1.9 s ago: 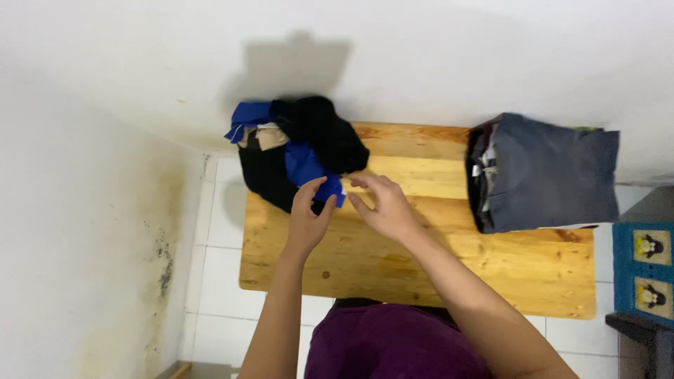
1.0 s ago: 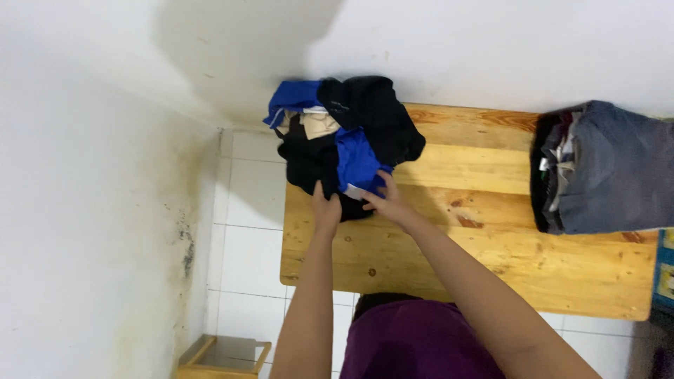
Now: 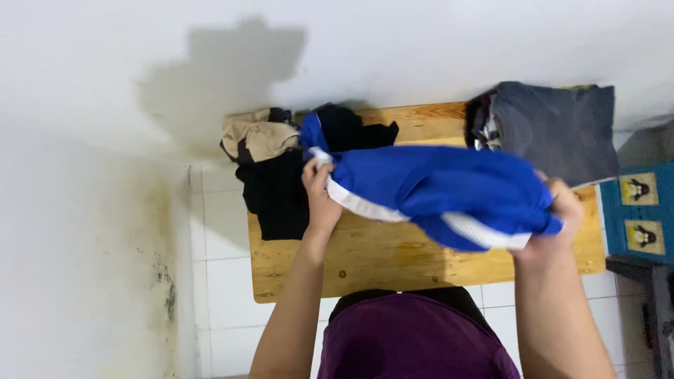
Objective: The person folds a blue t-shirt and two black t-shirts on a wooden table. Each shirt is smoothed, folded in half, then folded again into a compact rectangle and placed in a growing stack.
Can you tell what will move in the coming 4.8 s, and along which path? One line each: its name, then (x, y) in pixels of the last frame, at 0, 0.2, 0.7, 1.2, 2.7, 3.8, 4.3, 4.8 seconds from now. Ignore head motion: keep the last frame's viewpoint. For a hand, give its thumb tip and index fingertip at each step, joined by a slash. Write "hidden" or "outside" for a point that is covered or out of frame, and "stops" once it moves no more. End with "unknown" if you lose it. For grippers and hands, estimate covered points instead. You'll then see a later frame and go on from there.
blue t-shirt with white trim: (442, 192) (452, 181) (493, 215) (532, 249) (570, 317) (531, 256) (536, 199) (443, 230)
left hand: (344, 178)/(338, 169) (354, 170)/(354, 159) (389, 205)/(399, 235) (483, 244)/(532, 254) (494, 261)/(499, 255) (313, 237)/(321, 229) (299, 152)/(287, 155) (314, 294)/(315, 266)
right hand: (538, 191)/(542, 197) (580, 194)/(566, 182) (604, 202)/(603, 199) (468, 278)/(481, 230) (604, 308)/(602, 290) outside outside (567, 246)/(564, 243)

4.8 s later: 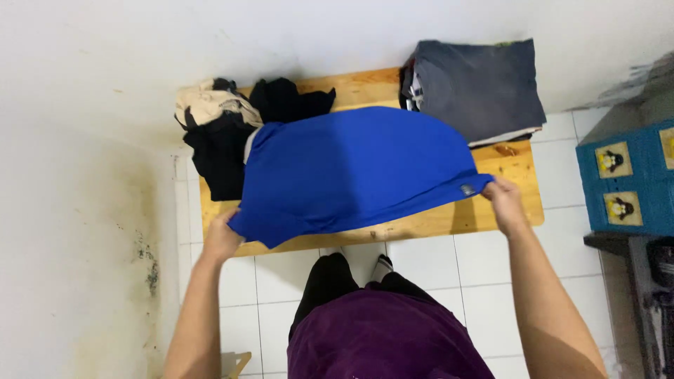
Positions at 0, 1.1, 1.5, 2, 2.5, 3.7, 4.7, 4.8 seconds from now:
blue t-shirt with white trim: (356, 171) (347, 187) (357, 181) (392, 167) (413, 146) (373, 146) (372, 178) (374, 179)
left hand: (244, 238)/(246, 212) (257, 237)/(259, 238) (192, 186)/(187, 186) (207, 170)/(193, 150) (158, 142)/(164, 157) (245, 218)/(244, 207) (315, 238)/(301, 216) (314, 235)/(298, 212)
right hand: (480, 184)/(477, 182) (459, 219)/(458, 216) (522, 147)/(521, 141) (596, 117)/(595, 103) (652, 110)/(650, 114) (508, 189)/(498, 178) (441, 230)/(437, 211) (438, 227)/(438, 212)

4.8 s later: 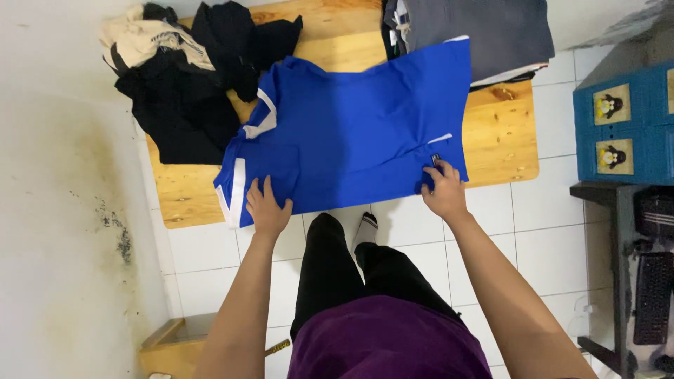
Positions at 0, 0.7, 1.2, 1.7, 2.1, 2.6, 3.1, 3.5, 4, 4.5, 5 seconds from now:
blue t-shirt with white trim: (353, 137) (351, 131) (339, 120) (349, 126) (343, 128) (337, 124) (338, 129) (341, 149) (337, 153) (339, 151) (340, 161)
left hand: (288, 202)/(267, 177) (265, 109)/(249, 82) (232, 72)/(228, 66) (285, 75)/(287, 59) (285, 83)/(282, 74) (239, 59)/(231, 54) (221, 86)/(231, 52) (253, 178)/(255, 154) (262, 132)/(245, 106) (288, 148)/(261, 125) (293, 167)/(271, 147)
right hand: (424, 188)/(424, 172) (425, 76)/(417, 46) (438, 63)/(437, 50) (447, 56)/(444, 48) (459, 63)/(456, 58) (466, 63)/(465, 52) (467, 65)/(467, 57) (451, 129)/(448, 125) (436, 116)/(464, 106) (439, 128)/(461, 119) (439, 170)/(462, 151)

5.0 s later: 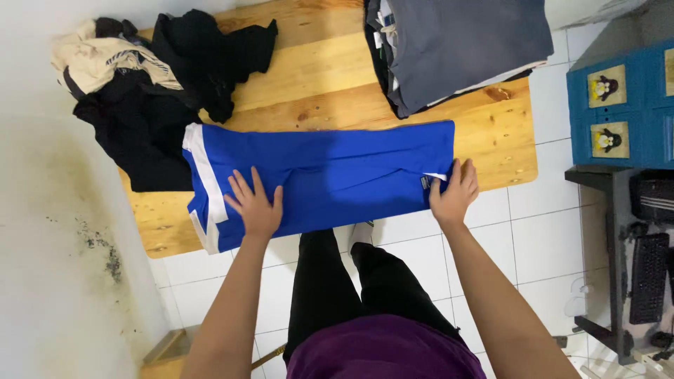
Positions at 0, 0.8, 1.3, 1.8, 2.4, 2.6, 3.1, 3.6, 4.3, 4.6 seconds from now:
blue t-shirt with white trim: (329, 179) (322, 181) (296, 188) (248, 180) (253, 180) (264, 187) (368, 201) (411, 219) (420, 150) (341, 145)
left hand: (279, 188)/(253, 169) (427, 209)/(431, 201) (364, 201)/(367, 203) (221, 232)/(224, 235) (285, 247)/(267, 219) (312, 249)/(303, 214) (329, 180)/(290, 122) (366, 137)/(368, 119) (340, 124)/(338, 120) (215, 101)/(205, 80)
right hand: (434, 180)/(458, 160) (441, 163)/(444, 160) (393, 145)/(402, 118) (239, 203)/(234, 180) (295, 204)/(305, 194) (299, 195)/(298, 180) (391, 236)/(359, 232) (542, 231)/(512, 243) (500, 154)/(464, 123) (408, 187)/(386, 160)

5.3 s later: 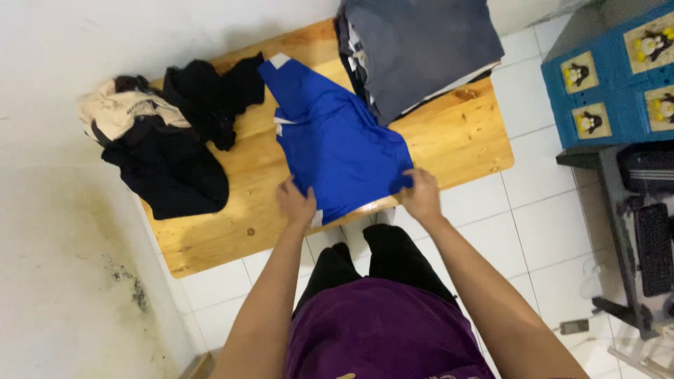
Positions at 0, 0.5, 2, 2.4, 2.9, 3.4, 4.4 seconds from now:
blue t-shirt with white trim: (339, 149) (337, 142) (326, 169) (329, 181) (370, 186) (419, 187) (349, 222)
left hand: (310, 188)/(293, 175) (320, 199)/(309, 200) (275, 242)/(268, 242) (243, 253)/(228, 250) (216, 249)/(224, 260) (169, 250)/(140, 230) (131, 257)/(135, 249)
right hand: (404, 188)/(404, 174) (333, 205)/(334, 200) (446, 170)/(459, 178) (482, 171)/(486, 175) (563, 130)/(567, 117) (646, 102)/(645, 124) (606, 111)/(592, 98)

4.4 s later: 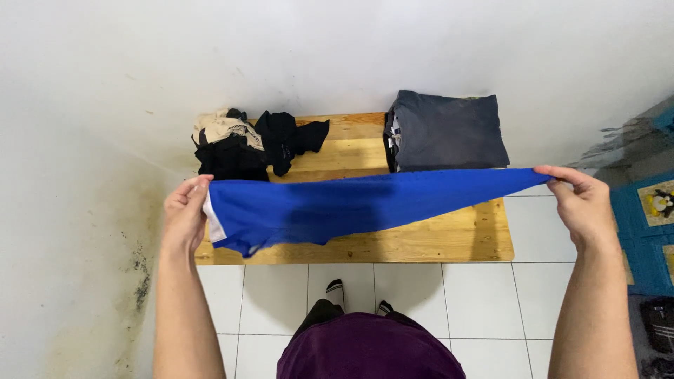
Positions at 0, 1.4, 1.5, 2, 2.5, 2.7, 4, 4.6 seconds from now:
blue t-shirt with white trim: (353, 206) (419, 194) (425, 195) (433, 212) (411, 202) (390, 190) (367, 157) (357, 212)
left hand: (207, 182)/(211, 179) (372, 263)/(372, 248) (375, 265)/(379, 257) (343, 250)/(347, 249) (261, 191)/(263, 188) (226, 173)/(234, 179) (222, 196)/(223, 182) (270, 272)/(269, 265)
right hand: (551, 182)/(538, 169) (488, 156)/(495, 163) (495, 163)/(501, 170) (541, 184)/(539, 182) (578, 174)/(571, 171) (580, 165)/(575, 161) (532, 182)/(530, 180) (464, 263)/(464, 257)

